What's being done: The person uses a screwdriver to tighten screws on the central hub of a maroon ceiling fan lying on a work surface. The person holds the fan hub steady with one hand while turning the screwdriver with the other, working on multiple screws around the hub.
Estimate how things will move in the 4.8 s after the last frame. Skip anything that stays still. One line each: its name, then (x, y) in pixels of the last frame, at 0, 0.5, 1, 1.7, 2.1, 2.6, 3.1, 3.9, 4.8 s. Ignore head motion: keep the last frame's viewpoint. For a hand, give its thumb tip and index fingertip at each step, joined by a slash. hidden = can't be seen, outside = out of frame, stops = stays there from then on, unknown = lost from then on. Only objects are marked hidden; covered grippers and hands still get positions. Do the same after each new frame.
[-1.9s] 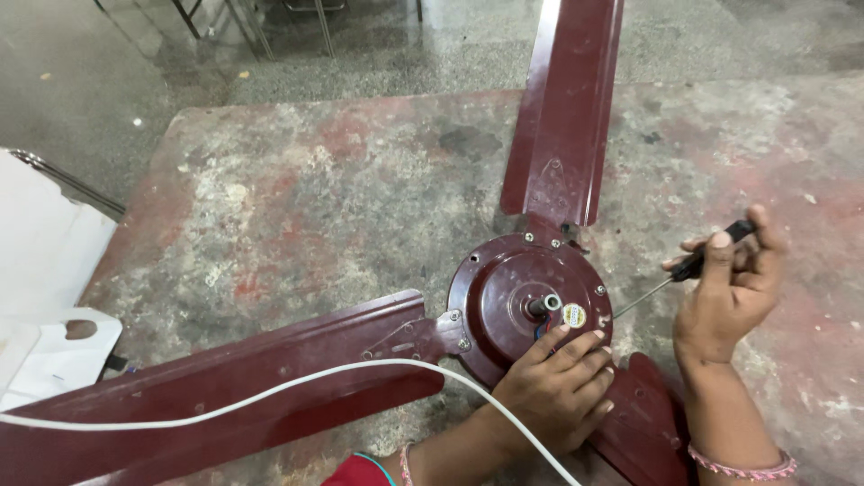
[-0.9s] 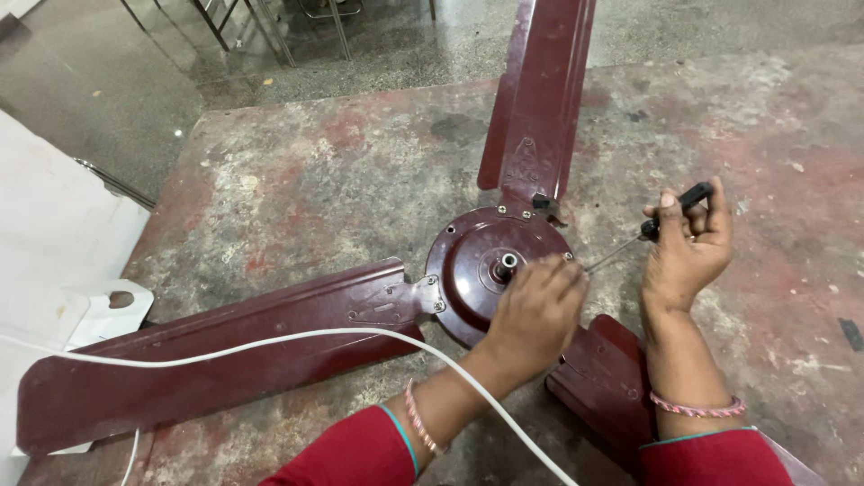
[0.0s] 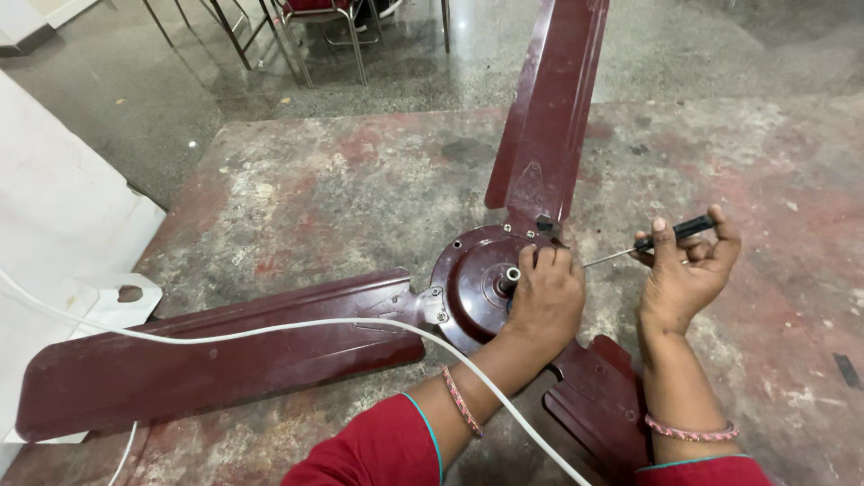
left hand: (573, 283)/(574, 262) (574, 282)/(570, 271) (572, 283)/(568, 265) (582, 286)/(577, 276) (589, 276)/(574, 261) (581, 274)/(563, 248) (584, 279)/(572, 265) (578, 277)/(567, 252) (565, 272)/(563, 250)

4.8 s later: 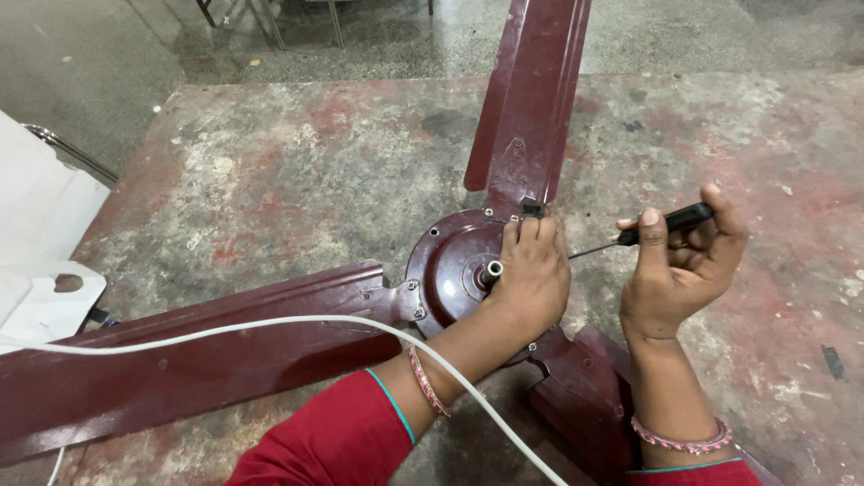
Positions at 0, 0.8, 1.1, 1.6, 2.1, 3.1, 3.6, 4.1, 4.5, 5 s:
black-handled screwdriver: (632, 236) (619, 238) (615, 238) (615, 240) (612, 238) (614, 236) (614, 232) (610, 238) stops
left hand: (554, 267)/(552, 241) (551, 271)/(549, 239) (555, 270)/(551, 237) (564, 271)/(554, 244) (564, 268)/(555, 242) (564, 269)/(572, 240) (560, 266)/(570, 235) (564, 258)/(568, 241) (563, 260)/(569, 241) (571, 260)/(577, 238)
right hand: (652, 211)/(703, 198) (632, 217)/(684, 197) (616, 223)/(669, 199) (613, 224)/(676, 196) (608, 233)/(660, 199) (608, 223)/(669, 198) (616, 219)/(700, 202) (628, 220)/(684, 199) (625, 227)/(689, 197) (618, 223)/(690, 195)

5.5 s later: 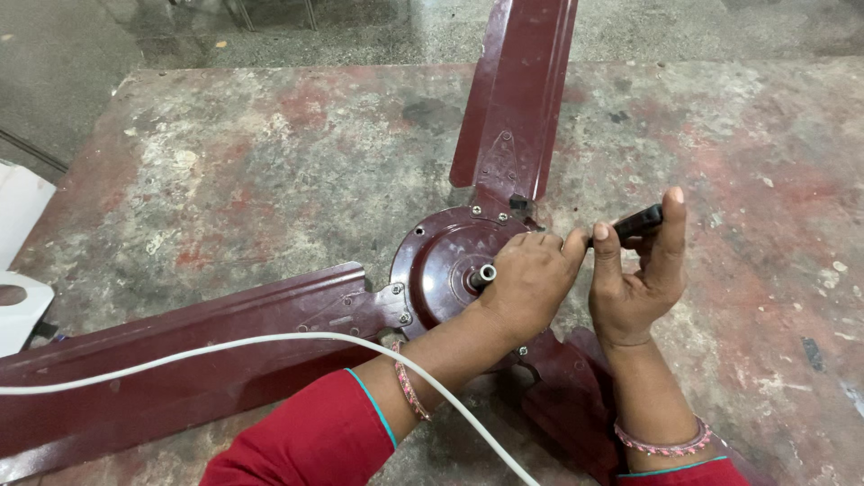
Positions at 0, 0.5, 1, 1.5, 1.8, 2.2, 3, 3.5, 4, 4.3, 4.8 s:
black-handled screwdriver: (603, 238) (603, 236) (596, 240) (602, 236) (598, 238) (605, 236) (599, 243) (596, 244) (588, 243) (592, 248) (585, 251)
left hand: (561, 265)/(573, 238) (560, 264)/(571, 240) (560, 262)/(566, 247) (561, 262)/(567, 251) (559, 261)/(566, 251) (557, 262)/(565, 253) (555, 263)/(562, 251) (556, 265)/(562, 252) (554, 265)/(560, 255) (552, 270)/(562, 241) (553, 267)/(559, 256)
right hand: (604, 225)/(676, 194) (617, 229)/(674, 191) (604, 226)/(638, 196) (620, 228)/(663, 194) (618, 224)/(648, 198) (634, 228)/(665, 193) (628, 232)/(639, 206) (590, 226)/(651, 217) (601, 228)/(632, 210) (577, 233)/(630, 231) (596, 239)/(629, 236)

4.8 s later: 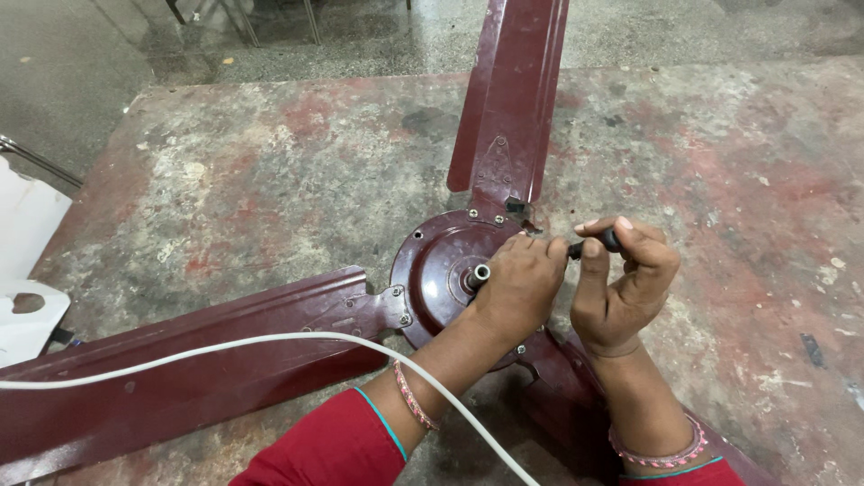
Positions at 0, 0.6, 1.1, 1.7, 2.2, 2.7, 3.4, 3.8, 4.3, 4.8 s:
black-handled screwdriver: (578, 250) (578, 247) (579, 249) (578, 248) (577, 248) (579, 246) (586, 274) (605, 281) (589, 241) (598, 226)
left hand: (551, 268)/(555, 257) (556, 262)/(557, 254) (553, 265)/(558, 247) (550, 266)/(558, 249) (549, 268)/(556, 255) (557, 262)/(561, 247) (563, 270)/(561, 267) (555, 293)/(561, 248) (543, 347)/(540, 293) (530, 358)/(529, 317)
right hand: (589, 238)/(620, 235) (575, 238)/(606, 215) (578, 233)/(614, 227) (583, 235)/(621, 221) (573, 243)/(619, 229) (571, 237)/(628, 242) (585, 261)/(607, 260) (610, 272)/(643, 257) (578, 220)/(626, 218) (575, 214)/(606, 224)

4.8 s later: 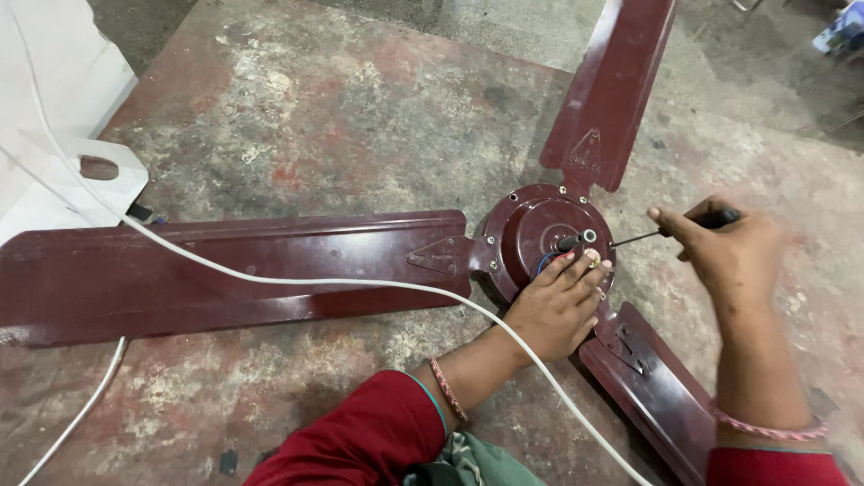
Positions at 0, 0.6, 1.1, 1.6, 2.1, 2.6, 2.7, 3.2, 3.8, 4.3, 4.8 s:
black-handled screwdriver: (674, 229) (667, 232) (687, 300) (674, 308) (672, 304) (685, 312) (689, 314) (674, 307) (680, 309) (682, 313) (670, 312)
left hand: (594, 324)/(598, 291) (591, 316)/(589, 304) (584, 299)/(592, 286) (569, 299)/(573, 280) stops
right hand: (658, 216)/(679, 229) (653, 226)/(675, 224) (721, 274)/(702, 298) (697, 280)/(688, 308) (698, 283)/(685, 306) (717, 296)/(700, 312) (725, 299)/(708, 315) (702, 287)/(689, 310) (711, 286)/(697, 306) (696, 293)/(699, 311) (670, 324)/(669, 305)

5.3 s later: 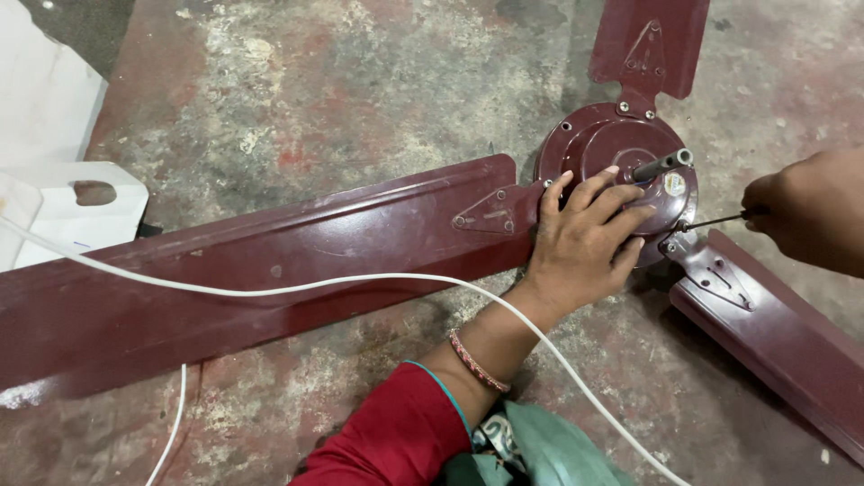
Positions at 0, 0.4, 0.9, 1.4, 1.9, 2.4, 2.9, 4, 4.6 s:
black-handled screwdriver: (743, 216) (738, 219) (761, 262) (736, 263) (725, 250) (739, 250) (756, 265) (777, 173) (774, 172)
right hand: (747, 222)/(750, 210) (741, 222)/(756, 218) (757, 275)/(760, 253) (741, 279)/(737, 257) (728, 265)/(722, 250) (732, 264)/(746, 257) (754, 275)/(767, 269) (768, 190)/(772, 171) (769, 190)/(764, 170)

